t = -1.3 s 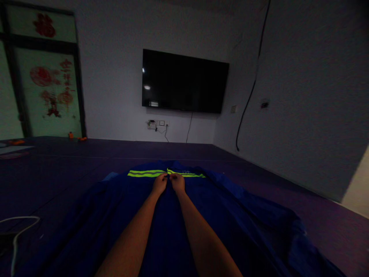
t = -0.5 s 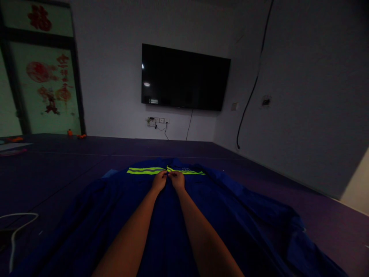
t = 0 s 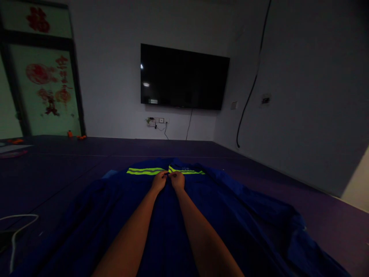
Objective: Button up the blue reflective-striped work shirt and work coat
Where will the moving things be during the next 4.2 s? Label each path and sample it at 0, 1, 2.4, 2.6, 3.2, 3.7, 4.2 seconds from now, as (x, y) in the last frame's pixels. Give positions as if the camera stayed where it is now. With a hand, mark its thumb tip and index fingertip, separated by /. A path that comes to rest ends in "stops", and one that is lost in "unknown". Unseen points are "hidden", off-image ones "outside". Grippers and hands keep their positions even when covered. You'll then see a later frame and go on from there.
left hand: (166, 177)/(169, 172) (166, 177)/(169, 171) (164, 195)/(166, 189) (166, 196)/(167, 196) (164, 194)/(167, 196) (164, 192)/(167, 194) (164, 195)/(168, 193)
right hand: (170, 176)/(169, 176) (169, 174)/(169, 176) (171, 198)/(167, 195) (171, 197)/(167, 196) (169, 196)/(169, 196) (169, 194)/(169, 197) (172, 195)/(169, 195)

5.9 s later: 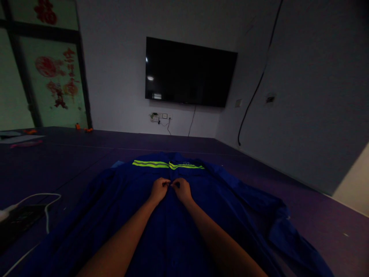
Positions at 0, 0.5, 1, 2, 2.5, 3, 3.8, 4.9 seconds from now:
dark blue reflective-striped work shirt: (169, 194) (169, 194) (168, 194) (168, 195) (168, 194) (169, 195) (169, 203) (168, 210)
left hand: (167, 184)/(172, 182) (167, 184)/(171, 181) (166, 184)/(171, 182) (166, 184)/(169, 182) (166, 184)/(169, 181) (168, 185)/(171, 181) (169, 196)/(168, 204) (168, 209)/(164, 216)
right hand: (172, 185)/(171, 185) (172, 184)/(171, 185) (171, 185)/(170, 185) (172, 185)/(169, 185) (171, 185)/(170, 185) (173, 184)/(171, 186) (176, 200)/(170, 198) (170, 213)/(170, 212)

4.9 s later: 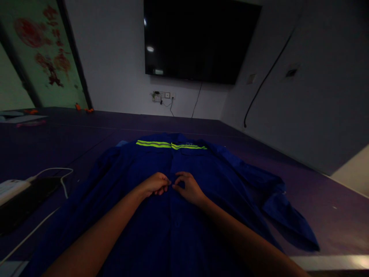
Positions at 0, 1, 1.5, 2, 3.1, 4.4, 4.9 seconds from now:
left hand: (171, 184)/(168, 189) (174, 182)/(170, 188) (174, 182)/(167, 188) (173, 180)/(168, 186) (175, 178)/(169, 186) (178, 185)/(169, 190) (180, 220)/(168, 217)
right hand: (174, 187)/(174, 186) (174, 189)/(175, 185) (174, 189)/(172, 189) (175, 189)/(171, 192) (175, 183)/(173, 185) (178, 181)/(177, 182) (179, 180)/(177, 181)

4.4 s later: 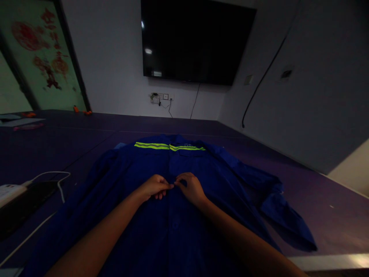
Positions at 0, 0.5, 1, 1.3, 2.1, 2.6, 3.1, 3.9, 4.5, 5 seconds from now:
dark blue reflective-striped work shirt: (171, 185) (171, 185) (172, 185) (172, 185) (172, 185) (172, 181) (173, 175) (172, 166) stops
left hand: (176, 187)/(167, 192) (177, 222)/(166, 219) (180, 202)/(170, 209) (147, 165)/(142, 160) (145, 161)/(139, 156) (137, 158)/(135, 160) (139, 154)/(136, 154) (142, 148)/(139, 148) (150, 162)/(147, 157) (171, 177)/(165, 183)
right hand: (176, 183)/(175, 184) (177, 181)/(176, 183) (194, 169)/(193, 165) (196, 167)/(206, 162) (197, 163)/(204, 160) (206, 164)/(207, 160) (203, 158)/(203, 156) (198, 149)/(198, 145) (187, 165)/(187, 157) (177, 182)/(175, 181)

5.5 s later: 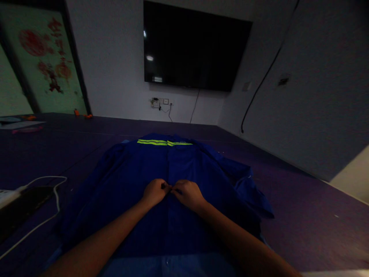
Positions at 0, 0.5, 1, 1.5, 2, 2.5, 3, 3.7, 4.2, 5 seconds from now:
left hand: (171, 186)/(169, 192) (173, 185)/(168, 194) (175, 181)/(169, 191) (174, 183)/(169, 190) (171, 189)/(168, 191) (173, 193)/(168, 191) (171, 192)/(168, 193) (170, 191)/(168, 193) (170, 193)/(169, 194) (178, 195)/(168, 202)
right hand: (173, 192)/(172, 192) (174, 192)/(173, 193) (173, 191)/(173, 193) (173, 191)/(174, 191) (176, 191)/(176, 188) (175, 192)/(175, 190) (175, 191)/(172, 187) (175, 189)/(173, 191) (175, 190)/(173, 191) (177, 188)/(180, 190)

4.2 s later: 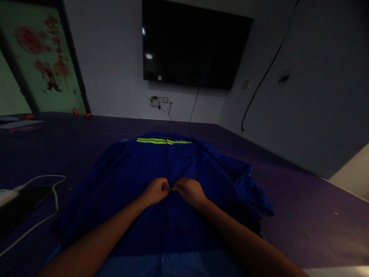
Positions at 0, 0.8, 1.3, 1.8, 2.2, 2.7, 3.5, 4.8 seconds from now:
left hand: (169, 191)/(169, 192) (177, 193)/(168, 200) (178, 223)/(164, 219) (176, 221)/(165, 218) (176, 216)/(166, 218) (175, 217)/(165, 217) (175, 225)/(166, 221) (176, 222)/(166, 220)
right hand: (174, 189)/(173, 190) (177, 186)/(180, 189) (172, 187)/(181, 192) (174, 237)/(182, 231) (174, 226)/(176, 223) (173, 226)/(176, 228) (171, 226)/(173, 207) (173, 222)/(176, 221)

